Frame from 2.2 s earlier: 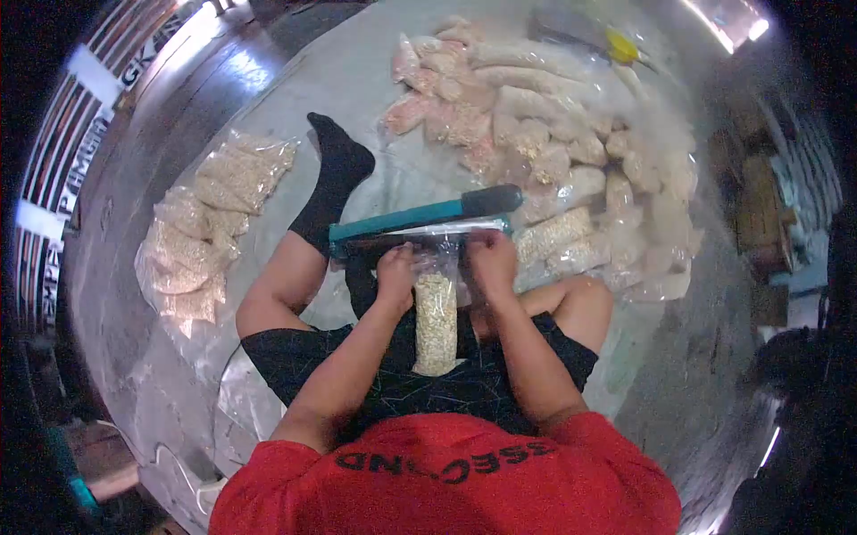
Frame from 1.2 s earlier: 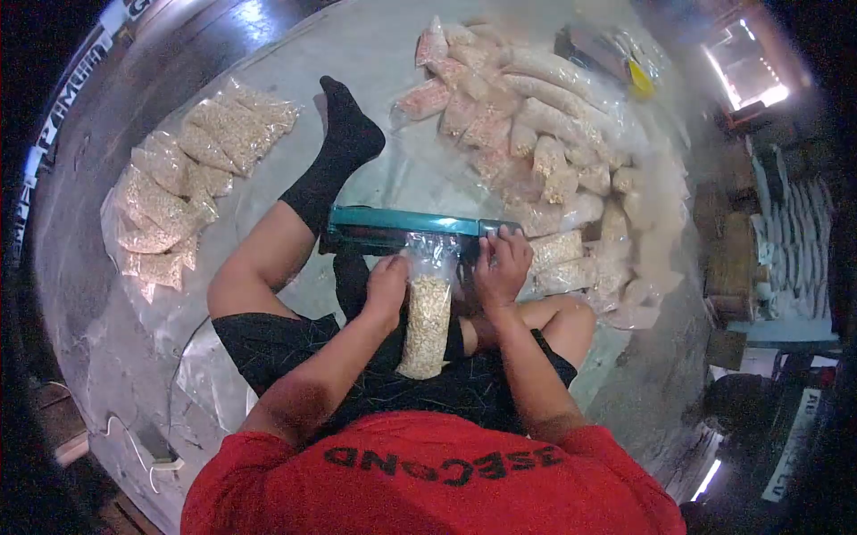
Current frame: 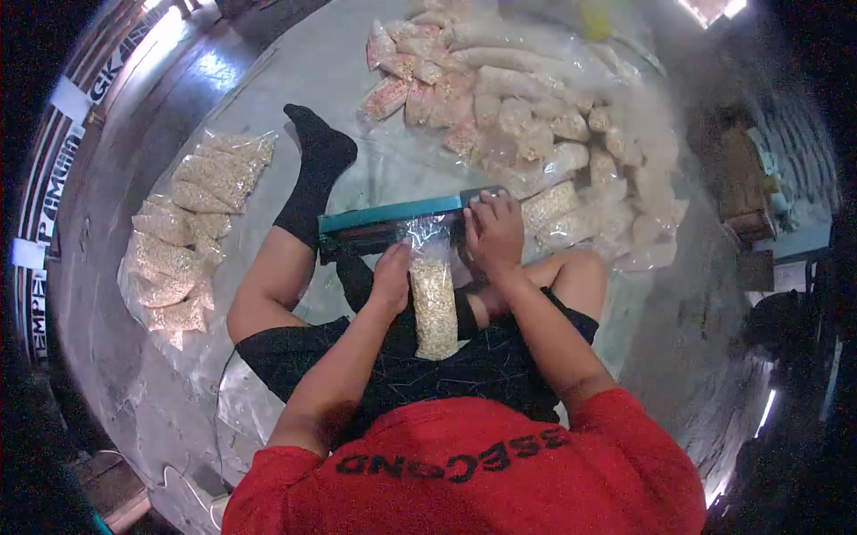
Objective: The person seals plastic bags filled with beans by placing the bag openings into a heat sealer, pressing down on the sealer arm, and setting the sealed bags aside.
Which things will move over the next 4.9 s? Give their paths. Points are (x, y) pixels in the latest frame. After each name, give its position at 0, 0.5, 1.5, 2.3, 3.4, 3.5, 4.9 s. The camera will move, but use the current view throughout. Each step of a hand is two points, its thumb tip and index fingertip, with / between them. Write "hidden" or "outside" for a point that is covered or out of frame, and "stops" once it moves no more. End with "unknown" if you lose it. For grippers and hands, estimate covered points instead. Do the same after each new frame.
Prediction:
clear bag of beans: (433, 300) (440, 292) (226, 163) (237, 142) stops
clear bag of beans: (549, 205) (549, 205) (520, 240) (443, 342) (443, 310) (440, 304) (437, 300)
left hand: (404, 241)/(416, 245) (424, 253)/(435, 255) (222, 170)/(202, 167) (424, 307)/(414, 295) (412, 229)/(414, 234) (406, 226)/(414, 231) (421, 230)/(426, 229)
right hand: (471, 212)/(476, 200) (441, 320)/(464, 286) (520, 228)/(526, 225) (462, 282)/(457, 285) (462, 222)/(459, 229) (455, 219)/(453, 221) (479, 199)/(487, 183)

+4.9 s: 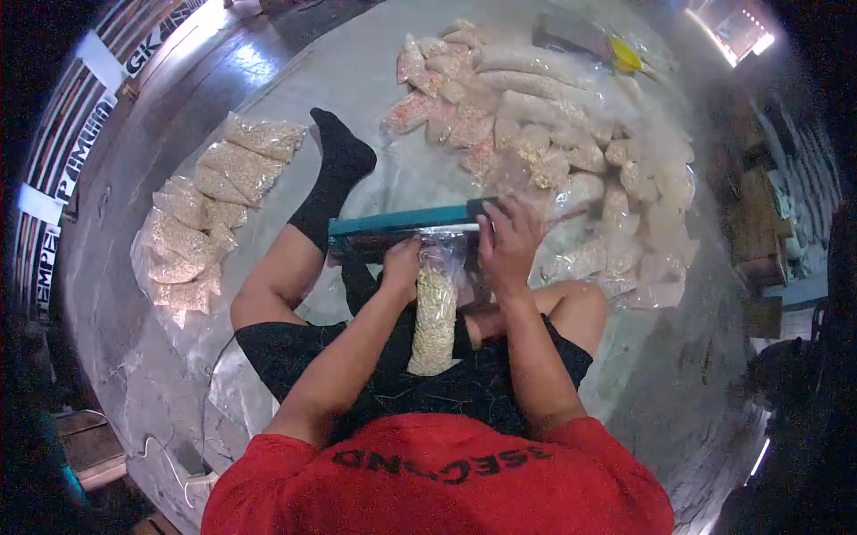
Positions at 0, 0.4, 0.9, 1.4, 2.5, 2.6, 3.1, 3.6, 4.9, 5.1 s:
clear bag of beans: (434, 316) (434, 314) (434, 314) (433, 314) (463, 333) (412, 329) (280, 237) (265, 139) stops
clear bag of beans: (576, 261) (576, 261) (576, 261) (576, 261) (576, 261) (576, 261) (586, 262) (564, 286) (440, 318) (435, 314)
left hand: (427, 245)/(432, 245) (417, 250)/(427, 250) (395, 269)/(409, 272) (415, 247)/(427, 256) (420, 295)/(435, 298) (344, 281)/(368, 271) (239, 214)/(241, 199) (487, 312)/(488, 278) (426, 242)/(427, 244) (417, 240)/(419, 238)
right hand: (484, 221)/(492, 206) (482, 230)/(488, 220) (482, 231)/(485, 220) (479, 231)/(483, 221) (429, 374)/(434, 330) (422, 385)/(422, 347) (531, 273)/(528, 261) (593, 287)/(594, 274) (466, 238)/(461, 244) (464, 229)/(459, 233)

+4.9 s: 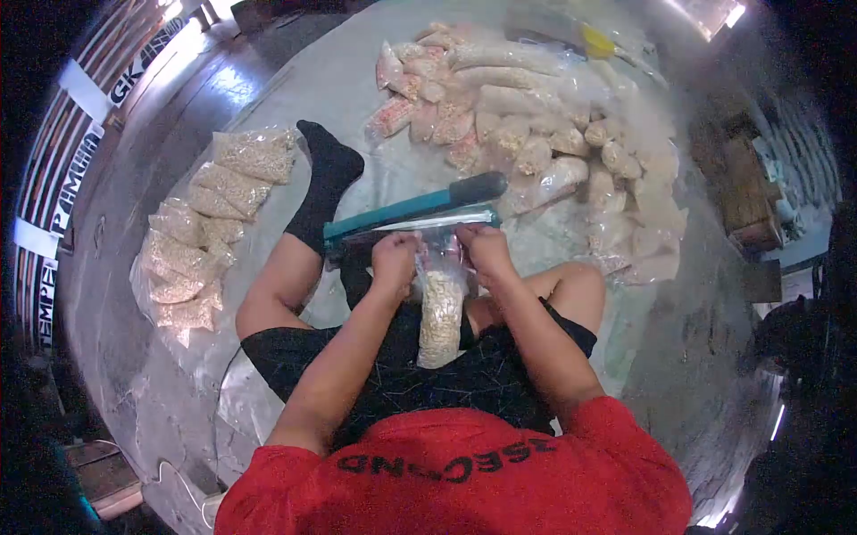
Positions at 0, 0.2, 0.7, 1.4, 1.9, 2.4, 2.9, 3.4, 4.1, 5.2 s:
clear bag of beans: (441, 310) (435, 308) (435, 309) (435, 309) (439, 315) (439, 315) (433, 304) (452, 307) (277, 244) (272, 141)
clear bag of beans: (512, 134) (512, 134) (512, 134) (512, 134) (512, 134) (512, 134) (512, 134) (512, 134) (540, 183) (452, 337)
left hand: (419, 235)/(420, 237) (410, 234)/(412, 233) (407, 235)/(415, 236) (401, 237)/(414, 236) (404, 241)/(413, 245) (398, 258)/(409, 259) (410, 241)/(431, 244) (428, 262)/(435, 260) (225, 208)/(233, 197) (449, 342)/(440, 314)
right hand: (457, 227)/(454, 234) (454, 220)/(450, 224) (450, 234)/(447, 237) (478, 200)/(486, 184) (475, 216)/(480, 206) (476, 218)/(480, 205) (475, 223)/(484, 210) (452, 308)/(484, 268) (545, 181)/(537, 188) (464, 315)/(469, 316)

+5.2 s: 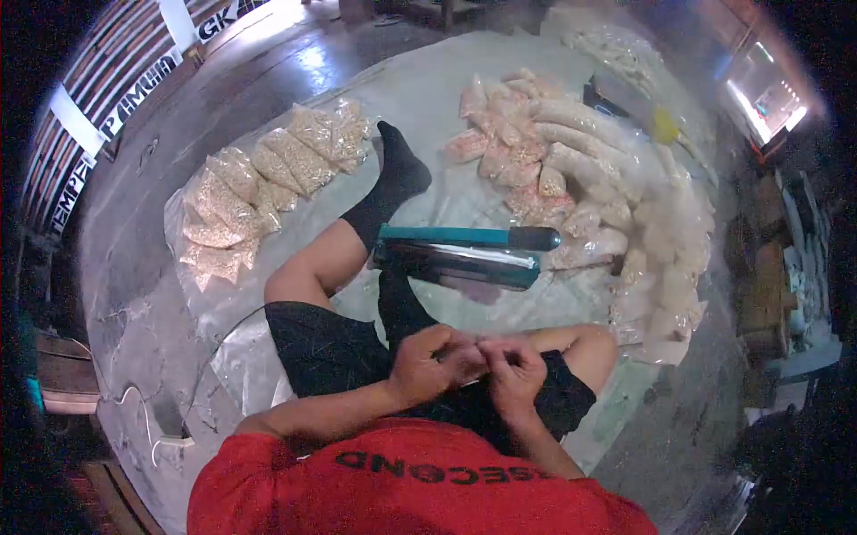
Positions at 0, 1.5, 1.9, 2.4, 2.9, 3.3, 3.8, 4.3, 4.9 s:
clear bag of beans: (466, 364) (461, 335) (460, 343) (463, 344) (465, 341) (465, 338) (459, 337) stops
left hand: (478, 360)/(476, 334) (458, 249)/(458, 255) (458, 262)/(455, 258) (465, 275)/(466, 275) (466, 266)/(465, 269) (460, 268)/(465, 275) (459, 260)/(465, 264) stops
right hand: (498, 340)/(501, 343) (491, 263)/(485, 271) (503, 278)/(503, 273) (516, 277)/(518, 276) (520, 267)/(515, 269) (501, 271)/(495, 278) (495, 261)/(490, 267) (501, 256)/(501, 267) (555, 247)/(560, 245)

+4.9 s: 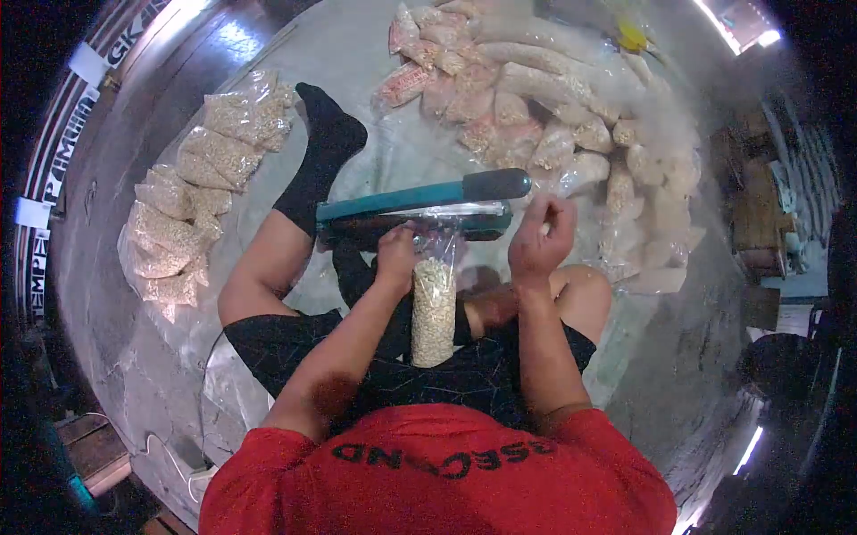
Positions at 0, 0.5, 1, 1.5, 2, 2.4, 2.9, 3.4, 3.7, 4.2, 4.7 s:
clear bag of beans: (433, 305) (436, 307) (446, 312) (446, 308) (448, 299) (461, 313) (278, 234) (261, 105) stops
clear bag of beans: (591, 134) (591, 134) (591, 134) (591, 134) (591, 134) (591, 134) (591, 134) (596, 132) (603, 235) (421, 337) (435, 304)
left hand: (412, 227)/(423, 228) (409, 226)/(424, 228) (410, 227)/(424, 232) (413, 228)/(424, 234) (424, 230)/(432, 236) (384, 300)/(401, 302) (211, 219)/(225, 202) (324, 210)/(313, 193) (532, 323)/(535, 287) (399, 314)/(395, 312) (407, 230)/(410, 235)
right hand: (525, 196)/(531, 192) (482, 212)/(488, 202) (480, 213)/(484, 204) (479, 214)/(484, 205) (478, 216)/(488, 198) (433, 367)/(435, 320) (534, 286)/(523, 279) (610, 141)/(615, 137) (647, 230)/(645, 220) (455, 313)/(453, 305) (454, 224)/(452, 231)

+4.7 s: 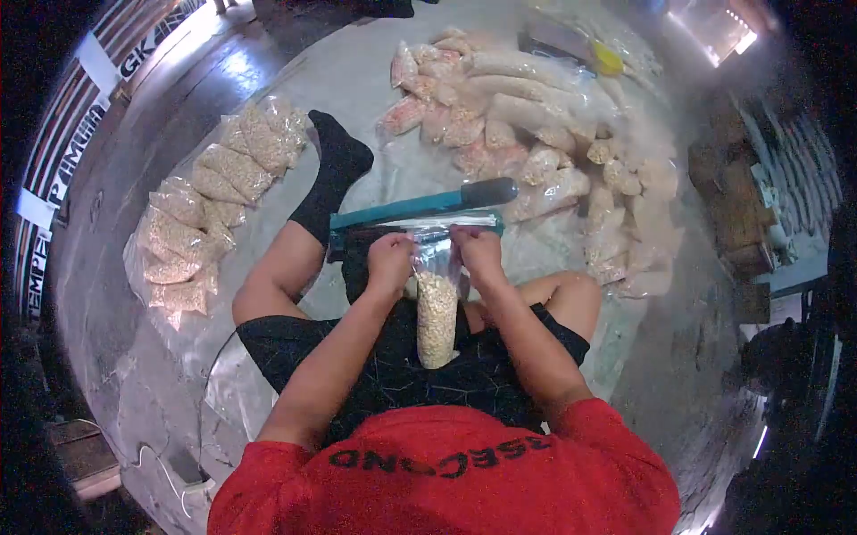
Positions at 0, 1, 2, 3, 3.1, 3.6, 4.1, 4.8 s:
clear bag of beans: (437, 310) (442, 323) (443, 323) (451, 340) (443, 349) (451, 362) (436, 314) (437, 317)
left hand: (413, 236)/(415, 241) (420, 267)/(424, 270) (424, 266)/(417, 267) (447, 332)/(441, 329) (451, 340)/(444, 335) (437, 357)/(433, 354) (417, 246)/(416, 248) (423, 250)/(422, 253)
right hand: (453, 232)/(451, 238) (475, 265)/(476, 263) (487, 261)/(480, 257) (481, 343)/(481, 333) (486, 356)/(482, 344) (490, 377)/(485, 367) (474, 240)/(465, 245) (476, 244)/(474, 246)

